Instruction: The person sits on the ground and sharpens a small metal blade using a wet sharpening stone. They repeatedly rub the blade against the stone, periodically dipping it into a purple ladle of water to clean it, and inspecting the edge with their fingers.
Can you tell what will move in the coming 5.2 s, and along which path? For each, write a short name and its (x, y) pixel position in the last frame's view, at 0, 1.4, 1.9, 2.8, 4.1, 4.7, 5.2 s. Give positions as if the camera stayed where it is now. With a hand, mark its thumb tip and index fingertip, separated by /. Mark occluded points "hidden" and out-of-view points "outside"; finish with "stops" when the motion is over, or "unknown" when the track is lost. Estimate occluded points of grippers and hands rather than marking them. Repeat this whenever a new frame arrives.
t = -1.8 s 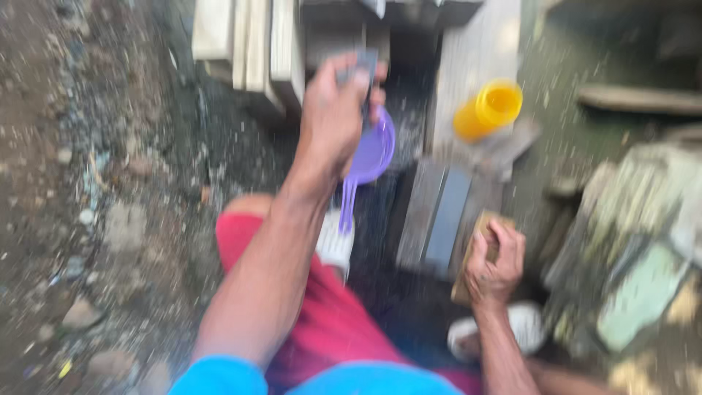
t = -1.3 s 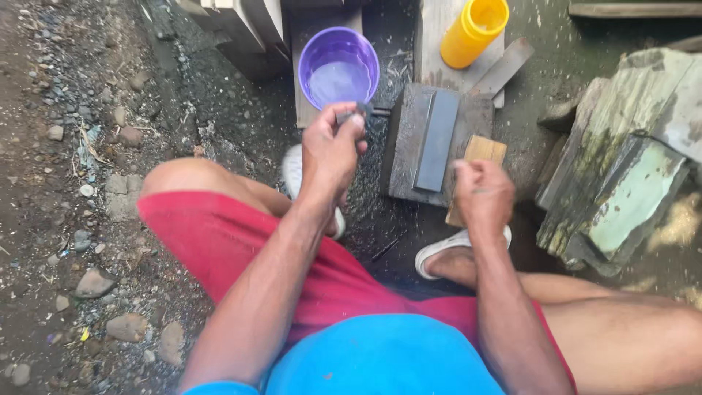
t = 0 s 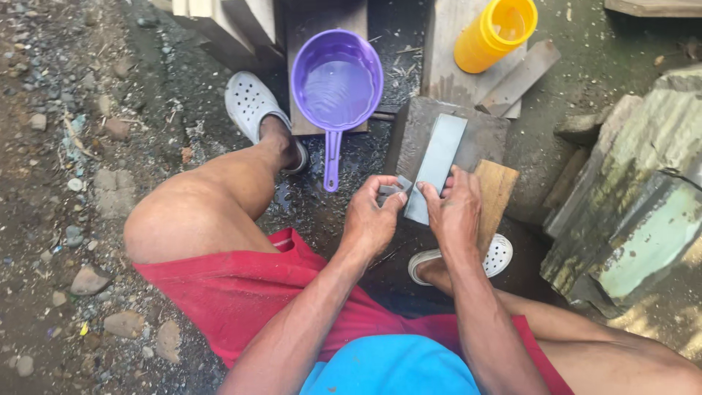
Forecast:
slotted metal planer blade: (397, 187) (445, 189) (467, 190) (517, 185) (438, 198) (443, 200) (439, 195)
slotted metal planer blade: (399, 185) (443, 188) (460, 185) (490, 181) stops
flat brown wooden block: (490, 204) outside outside outside stops
gray rectangular sharpening stone: (435, 168) (468, 168) (468, 168) (471, 166) (448, 156) stops
left hand: (402, 198)/(398, 186) (452, 205)/(432, 176) (429, 171)/(434, 160) (470, 193)/(447, 159) (428, 190)/(431, 179) (429, 175)/(431, 177) (423, 176)/(431, 174)
right hand: (424, 187)/(447, 168) outside (485, 194)/(480, 189) (525, 203)/(517, 197) (452, 213)/(452, 211) (451, 212)/(455, 216) (450, 208)/(451, 208)

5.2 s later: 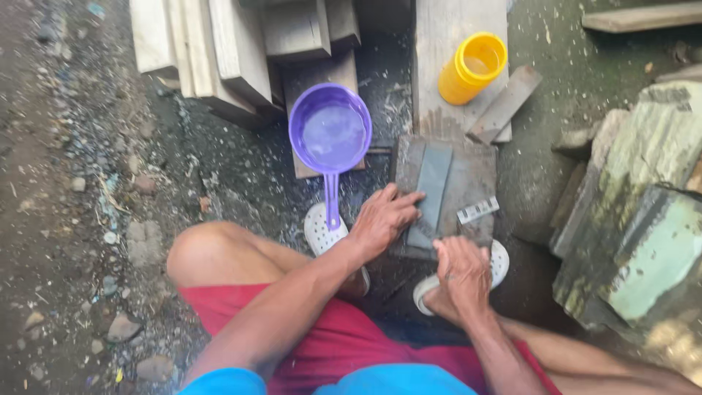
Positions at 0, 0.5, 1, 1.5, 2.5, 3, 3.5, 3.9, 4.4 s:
slotted metal planer blade: (427, 226) (428, 173) (425, 150) (438, 156) (424, 220) (425, 233) (429, 221) hidden hidden
left hand: (408, 209)/(416, 206) (415, 165)/(421, 164) (407, 148)/(412, 148) (422, 148)/(426, 150) (409, 205)/(417, 201) (408, 207)/(419, 205) (414, 205)/(421, 206) (379, 119)/(377, 111) (357, 156)/(352, 151)
right hand: (440, 238)/(441, 238) (446, 198)/(445, 199) (433, 180)/(436, 186) (445, 186)/(448, 193) (433, 236)/(436, 242) (432, 219)/(439, 226) (444, 182)/(452, 193) (440, 144)/(448, 154) (474, 163)/(482, 173)

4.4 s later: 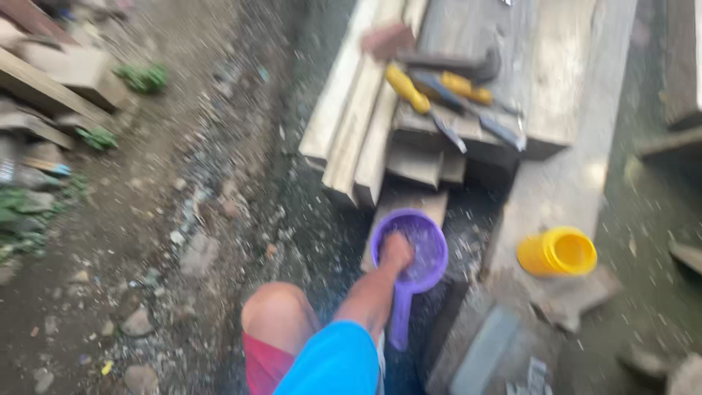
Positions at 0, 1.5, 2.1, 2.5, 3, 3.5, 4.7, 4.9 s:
slotted metal planer blade: hidden (481, 359) (484, 341) (501, 338) (501, 327) (489, 343) (502, 318) (478, 357)
left hand: (414, 269)/(411, 262) (473, 356)/(483, 356) (473, 328)/(480, 330) (481, 323)/(488, 323) (492, 306)/(502, 305) (480, 327)/(482, 328) (490, 299)/(504, 282) (462, 335)/(469, 337)
right hand: (526, 332)/(530, 345) (481, 336)/(486, 345) (487, 365)/(488, 369) (507, 363)/(506, 364) (501, 346)/(503, 357) (492, 368)/(493, 375) (503, 345)/(501, 346) (479, 381)/(477, 385)

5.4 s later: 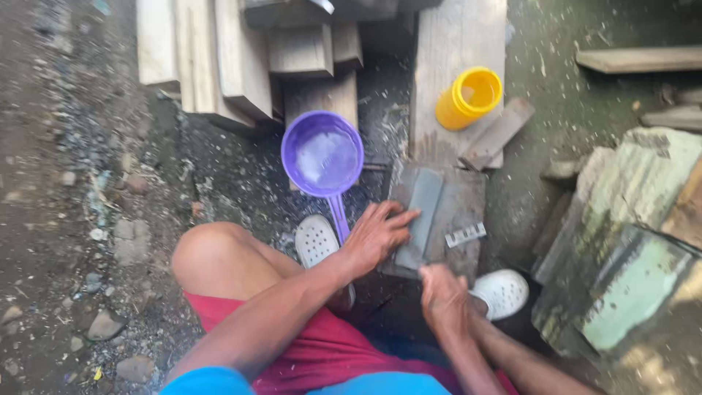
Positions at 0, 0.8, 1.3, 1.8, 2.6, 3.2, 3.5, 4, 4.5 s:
slotted metal planer blade: (415, 251) (428, 191) (426, 227) (420, 229) (425, 182) (407, 246) (423, 174) (423, 208) (456, 180)
left hand: (401, 242)/(402, 241) (405, 182)/(411, 180) (409, 213)/(418, 206) (401, 219)/(404, 217) (413, 169)/(414, 170) (388, 239)/(391, 237) (405, 166)/(410, 166) (410, 196)/(412, 196) (453, 183)/(455, 156)
right hand: (425, 274)/(423, 271) (437, 210)/(439, 216) (432, 249)/(434, 250) (429, 249)/(432, 253) (431, 205)/(437, 212) (422, 258)/(426, 262) (429, 193)/(437, 204) (429, 228)/(435, 237) (457, 189)/(455, 202)

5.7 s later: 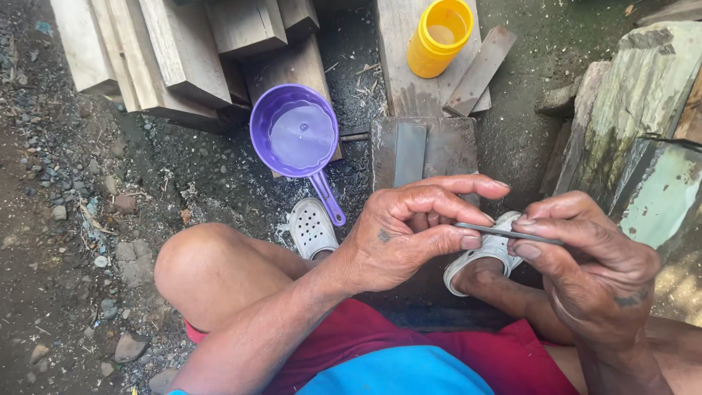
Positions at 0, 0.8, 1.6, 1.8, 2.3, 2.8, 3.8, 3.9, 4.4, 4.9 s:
slotted metal planer blade: (508, 234) (350, 111) (277, 116) (256, 99) (276, 106) (435, 189) (448, 226) (444, 226) (444, 220) (449, 217)
left hand: (468, 242)/(478, 231) (325, 116)/(340, 93) (291, 116)/(292, 105) (288, 102)/(286, 92) (280, 108)/(275, 103) (420, 193)/(424, 177) (422, 227)/(423, 221) (422, 226)/(423, 219) (419, 229)/(414, 215) (419, 226)/(413, 218)
right hand: (524, 248)/(527, 235) (400, 151)/(399, 120) (231, 93)/(248, 110) (202, 82)/(218, 93) (376, 138)/(369, 125) (453, 206)/(446, 186) (464, 236)/(476, 227) (464, 240)/(477, 227) (458, 237)/(465, 226) (466, 235)/(467, 230)

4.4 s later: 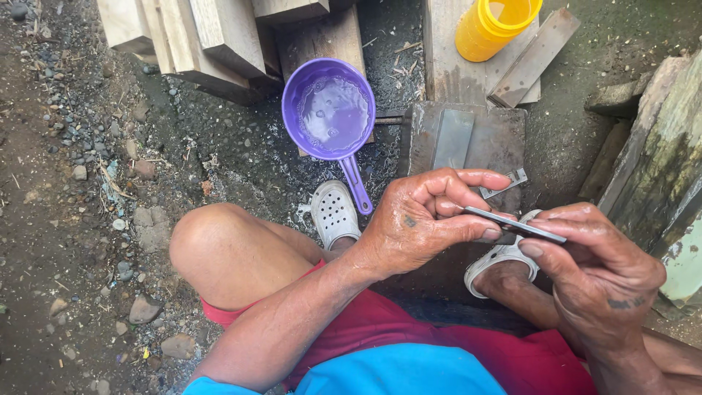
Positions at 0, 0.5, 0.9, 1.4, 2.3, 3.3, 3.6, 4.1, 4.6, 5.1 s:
slotted metal planer blade: (514, 225) (519, 222) (506, 214) (501, 212) (496, 231) (501, 214) (499, 211) (503, 210) (547, 279) (542, 233)
left hand: (486, 232)/(482, 216) (484, 229)/(479, 219) (474, 206)/(469, 167) (485, 219)/(494, 197) (492, 240)/(508, 220) (472, 210)/(486, 216) (468, 204)/(482, 215) (466, 189)/(485, 208) (493, 233)/(538, 251) (479, 207)/(510, 218)
right hand: (527, 245)/(538, 234) (534, 243)/(537, 237) (543, 252)/(535, 239) (506, 246)/(515, 228) (537, 213)/(531, 219) (539, 226)/(533, 213) (534, 240)/(530, 216) (540, 251)/(538, 245) (583, 363)/(594, 359) (587, 275)/(584, 282)

